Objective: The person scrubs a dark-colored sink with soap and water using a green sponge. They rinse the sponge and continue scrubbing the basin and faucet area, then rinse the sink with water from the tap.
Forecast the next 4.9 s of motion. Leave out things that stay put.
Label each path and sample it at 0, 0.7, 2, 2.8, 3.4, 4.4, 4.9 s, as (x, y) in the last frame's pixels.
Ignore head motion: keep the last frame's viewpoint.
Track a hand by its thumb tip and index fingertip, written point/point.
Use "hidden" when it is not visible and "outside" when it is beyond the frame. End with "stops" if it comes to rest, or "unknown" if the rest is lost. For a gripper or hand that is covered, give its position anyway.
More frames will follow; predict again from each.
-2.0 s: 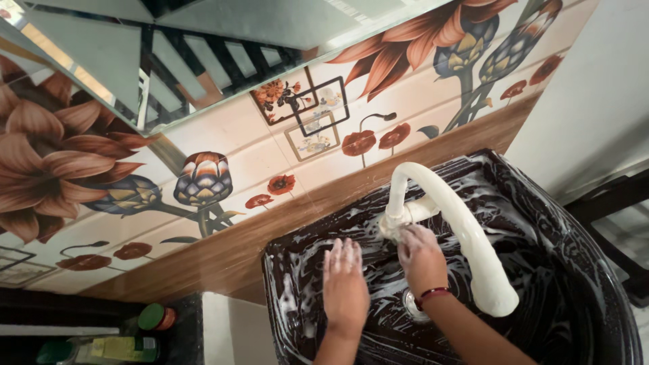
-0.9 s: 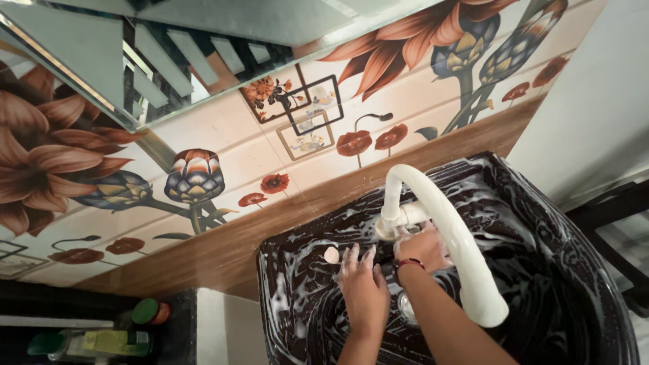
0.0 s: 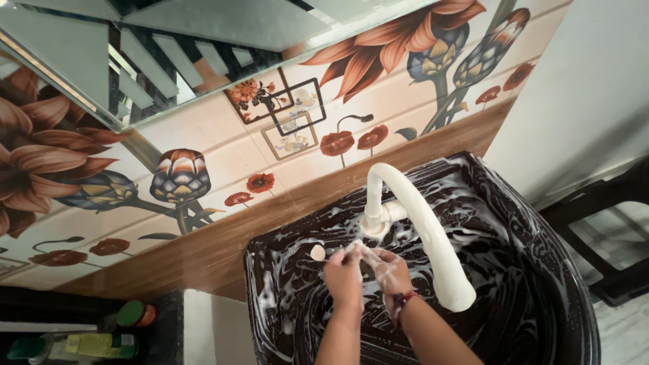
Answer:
green scrub sponge: (358, 249) hidden (400, 265) (407, 249) (425, 211) (424, 239) (439, 277)
left hand: (357, 246)/(357, 249) (367, 212)/(370, 211) (384, 249)/(380, 246) (373, 279)/(370, 266) (376, 192)/(383, 158) (319, 236)/(341, 218) (290, 275)/(307, 258)
right hand: (368, 254)/(367, 253) (407, 267)/(410, 269) (418, 263)/(415, 255) (382, 250)/(383, 244) (432, 206)/(419, 194) (419, 233)/(406, 197) (403, 248)/(426, 264)

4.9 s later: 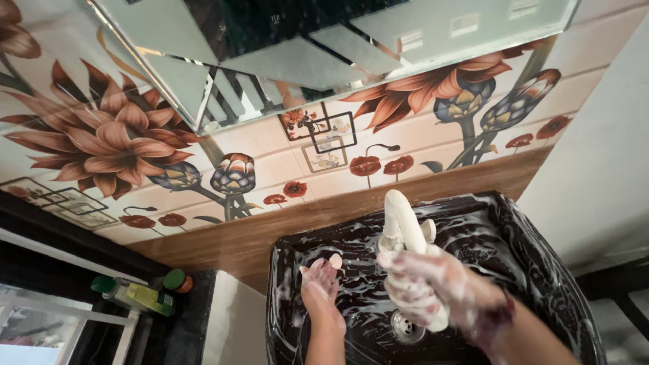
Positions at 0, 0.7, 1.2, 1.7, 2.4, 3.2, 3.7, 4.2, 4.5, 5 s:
green scrub sponge: (429, 296) (445, 335) hidden hidden hidden hidden hidden hidden hidden (413, 325)
white curved faucet spout: (408, 223) (416, 234) (416, 234) (416, 234) (409, 238) (416, 243) stops
left hand: (303, 270)/(322, 259) (332, 255)/(327, 251) (369, 294)/(367, 288) (392, 304)/(407, 304) (400, 290)/(408, 279) (397, 277)/(411, 270) (398, 274)/(417, 269) (386, 295)/(411, 301) (391, 285)/(418, 289) (402, 285)/(417, 297)
right hand: (394, 260)/(411, 278) (462, 307)/(435, 318) (430, 228)/(435, 228) (425, 260)/(432, 254) (426, 220)/(431, 230) (427, 227)/(432, 235) (429, 237)/(431, 228) (395, 296)/(385, 292) (397, 280)/(392, 279) (414, 319)/(411, 314)

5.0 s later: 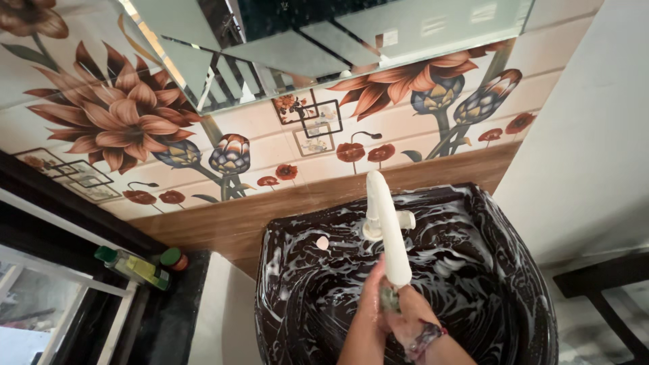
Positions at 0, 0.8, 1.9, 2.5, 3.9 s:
left hand: (380, 263)/(395, 275) (375, 251)/(376, 246) (380, 247)/(364, 242) (379, 253)/(400, 251) (389, 263)/(390, 267)
right hand: (391, 296)/(389, 292) (389, 265)/(379, 270) (387, 256)/(372, 252) (388, 252)/(385, 251) (395, 256)/(385, 262)

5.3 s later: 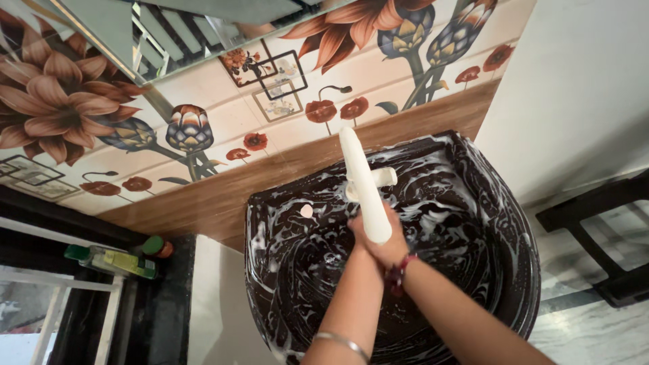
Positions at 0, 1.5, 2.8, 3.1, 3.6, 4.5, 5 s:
small pink soap piece: (306, 211) (306, 211) hidden hidden hidden (379, 259) hidden
left hand: (376, 205)/(391, 211) (366, 216)/(376, 215) (314, 211)/(306, 208) (310, 207)/(310, 208) (347, 225)/(350, 221) (372, 238)/(383, 233) (370, 279)/(376, 272)
right hand: (355, 220)/(362, 213) (384, 224)/(371, 227) (364, 236)/(361, 241) (365, 230)/(360, 236) (363, 230)/(359, 236) (386, 186)/(378, 168) (383, 210)/(380, 193)

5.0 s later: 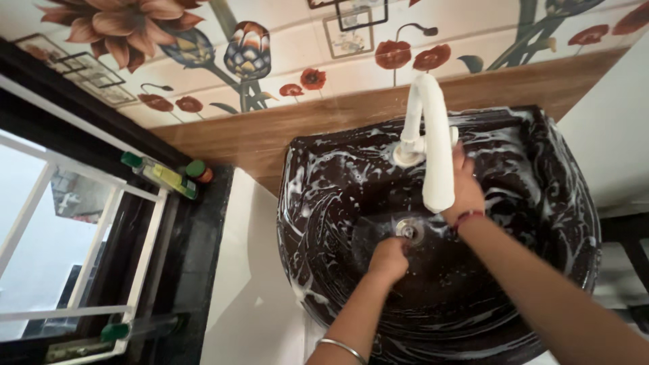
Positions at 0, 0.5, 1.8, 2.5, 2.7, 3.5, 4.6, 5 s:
green scrub sponge: hidden (363, 234) (280, 208) (439, 218) (429, 222) hidden (430, 229) (429, 221)
left hand: (402, 248)/(409, 243) (322, 229)/(320, 210) (211, 207)/(213, 197) (445, 141)/(449, 128) (458, 141)/(456, 133) (419, 197)/(452, 207) (451, 165)/(457, 142) (458, 137)/(458, 133)
right hand: (435, 180)/(435, 161) (353, 218)/(350, 221) (275, 194)/(274, 196) (440, 198)/(434, 200) (435, 198)/(428, 201) (419, 193)/(424, 200) (439, 208)/(424, 208) (435, 197)/(420, 198)

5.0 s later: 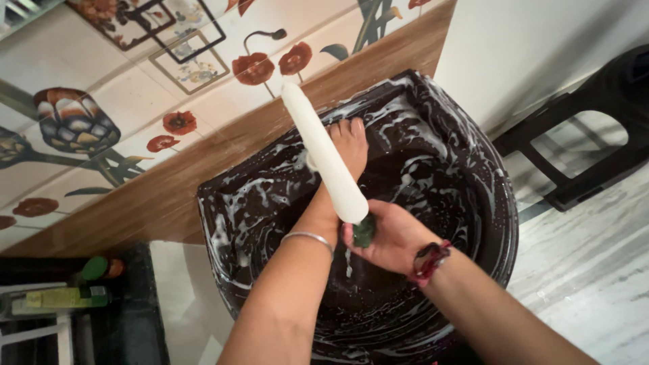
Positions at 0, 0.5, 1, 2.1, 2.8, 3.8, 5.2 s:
green scrub sponge: (363, 231) (376, 220) (386, 212) (415, 190) (461, 60) (470, 93) (347, 241)
white curved faucet spout: (321, 150) (325, 149) (309, 155) stops
left hand: (356, 132)/(354, 127) (363, 157)/(358, 136) (376, 208)/(371, 206) (396, 190)/(407, 188) (375, 195)/(375, 195) (374, 213)/(381, 206) (330, 231)/(334, 224)
right hand: (358, 205)/(345, 212) (369, 195)/(373, 213) (383, 199)/(374, 201) (439, 174)/(430, 186) (468, 45)/(460, 52) (465, 110)/(467, 101) (351, 149)/(363, 143)

